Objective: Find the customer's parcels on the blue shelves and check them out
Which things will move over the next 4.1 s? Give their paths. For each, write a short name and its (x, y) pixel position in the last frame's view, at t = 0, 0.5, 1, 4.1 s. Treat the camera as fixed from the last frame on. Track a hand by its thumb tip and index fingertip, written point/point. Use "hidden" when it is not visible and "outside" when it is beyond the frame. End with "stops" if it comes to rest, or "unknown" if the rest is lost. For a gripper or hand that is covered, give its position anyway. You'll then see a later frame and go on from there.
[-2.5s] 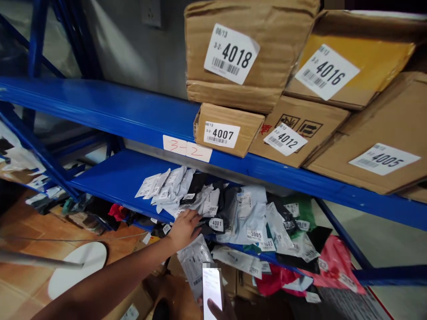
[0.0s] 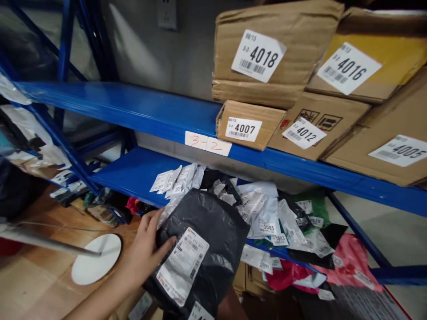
smartphone with lit screen: hidden hidden (111, 292) (36, 318)
dark grey plastic mailer labelled 4001: (199, 253) (109, 248) (16, 299) hidden
left hand: (174, 243)/(173, 220) (65, 281)/(76, 267) outside unknown

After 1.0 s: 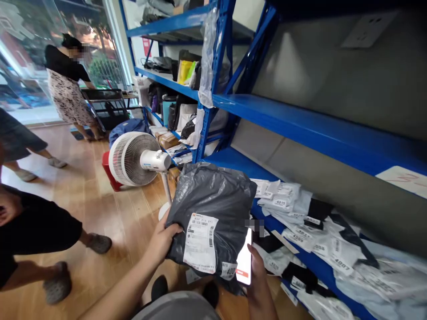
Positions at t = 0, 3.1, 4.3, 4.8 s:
smartphone with lit screen: (246, 256) (199, 236) (195, 239) (196, 231)
dark grey plastic mailer labelled 4001: (210, 222) hidden hidden (153, 218)
right hand: (242, 242)/(235, 246) (210, 219)/(203, 221) (203, 218)/(196, 222) (191, 246)/(199, 219)

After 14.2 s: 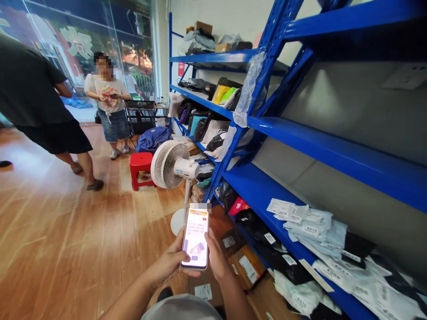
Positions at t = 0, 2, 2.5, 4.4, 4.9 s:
smartphone with lit screen: (196, 237) (197, 236) (196, 234) hidden (205, 224)
left hand: (190, 262)/(187, 222) (186, 254)/(187, 219) (184, 252)/(188, 219) unknown

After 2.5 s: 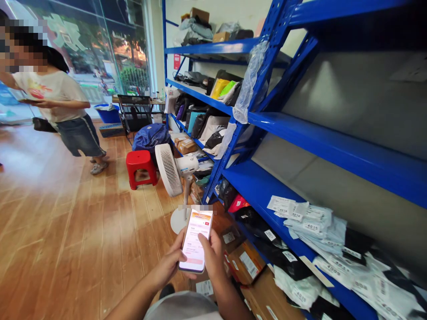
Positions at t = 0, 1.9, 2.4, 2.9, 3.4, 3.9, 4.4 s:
smartphone with lit screen: (197, 239) hidden (206, 229) (315, 317) outside outside outside

